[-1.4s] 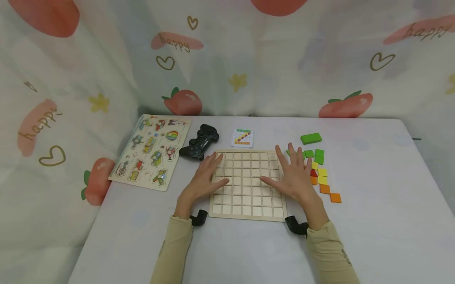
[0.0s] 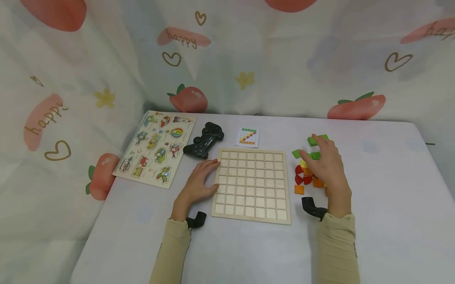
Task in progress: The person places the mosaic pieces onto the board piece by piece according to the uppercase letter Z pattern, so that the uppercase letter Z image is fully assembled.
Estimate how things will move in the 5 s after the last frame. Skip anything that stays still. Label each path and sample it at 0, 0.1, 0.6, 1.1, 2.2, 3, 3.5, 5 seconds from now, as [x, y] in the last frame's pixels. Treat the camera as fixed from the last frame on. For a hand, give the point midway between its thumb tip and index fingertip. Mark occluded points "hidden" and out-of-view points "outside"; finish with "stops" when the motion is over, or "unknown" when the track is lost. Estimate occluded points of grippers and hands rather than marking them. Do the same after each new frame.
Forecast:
green square tile: [296, 154] [296, 154] [296, 154] [296, 154] [292, 154] [234, 154] stops
right hand: [314, 144] [314, 144] [315, 150] [302, 152] [300, 151] [241, 154] [240, 155] [312, 154]

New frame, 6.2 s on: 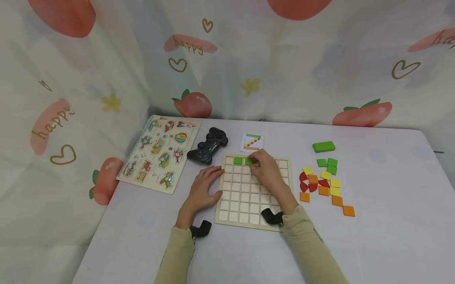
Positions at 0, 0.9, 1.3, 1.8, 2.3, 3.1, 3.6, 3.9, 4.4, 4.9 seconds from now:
green square tile: [321, 163] [321, 163] [321, 163] [320, 162] [312, 160] [256, 160] stops
green square tile: [332, 163] [332, 163] [332, 163] [332, 163] [332, 163] [332, 163] [332, 163] [332, 162] [331, 162] [323, 159]
right hand: [257, 162] [301, 151] [330, 161] [327, 160] [319, 156] [263, 157] [271, 155] [313, 151] [338, 159] [333, 156]

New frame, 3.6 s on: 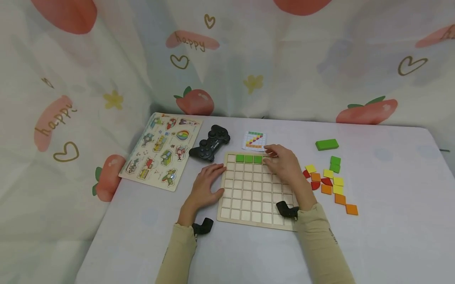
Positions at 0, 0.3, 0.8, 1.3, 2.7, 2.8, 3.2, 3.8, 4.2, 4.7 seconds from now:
green square tile: [336, 160] [335, 160] [335, 160] [326, 157] [266, 160] stops
right hand: [273, 153] [316, 149] [342, 158] [336, 155] [273, 159] [273, 158] [286, 153] [347, 163] [342, 161] [340, 162]

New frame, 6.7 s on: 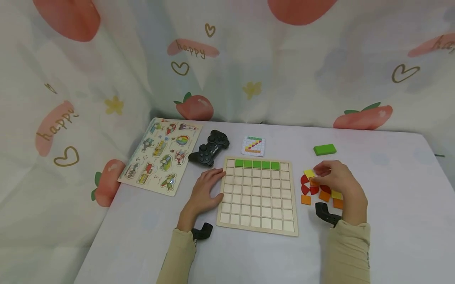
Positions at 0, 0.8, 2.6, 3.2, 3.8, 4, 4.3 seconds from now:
yellow square tile: [309, 174] [306, 167] [266, 172] stops
yellow square tile: [326, 178] [326, 178] [326, 178] [314, 168] [260, 179] [256, 180] [256, 180]
right hand: [319, 173] [313, 167] [331, 173] [316, 169] [264, 179] stops

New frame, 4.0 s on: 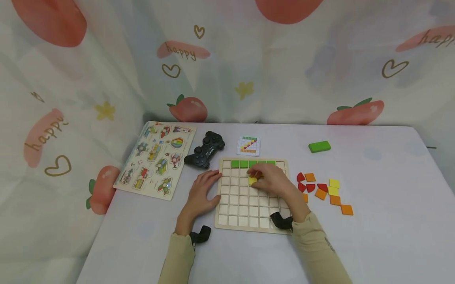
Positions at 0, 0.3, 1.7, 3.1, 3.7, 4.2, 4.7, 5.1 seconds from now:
yellow square tile: [334, 183] [334, 183] [332, 171] [247, 186] [243, 190] stops
yellow square tile: [333, 191] [333, 191] [333, 191] [333, 191] [333, 191] [333, 191] [326, 178] [325, 175]
right hand: [258, 179] [259, 180] [340, 170] [255, 182] [250, 186] [286, 166] [333, 176] [329, 175]

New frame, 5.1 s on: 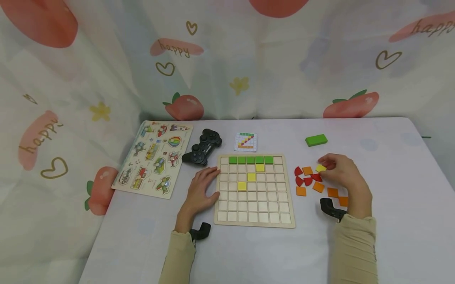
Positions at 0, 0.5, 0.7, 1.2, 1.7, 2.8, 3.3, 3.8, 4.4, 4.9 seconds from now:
yellow square tile: [321, 168] [297, 164] [280, 167] [235, 192] stops
red quarter-circle tile: [298, 170] [298, 170] [298, 170] [298, 170] [298, 170] [298, 170] [297, 170] [298, 166] [293, 159] [266, 165]
right hand: [326, 168] [303, 164] [286, 167] [243, 192] [238, 194] [306, 163] [303, 167] [301, 169] [297, 160] [271, 165]

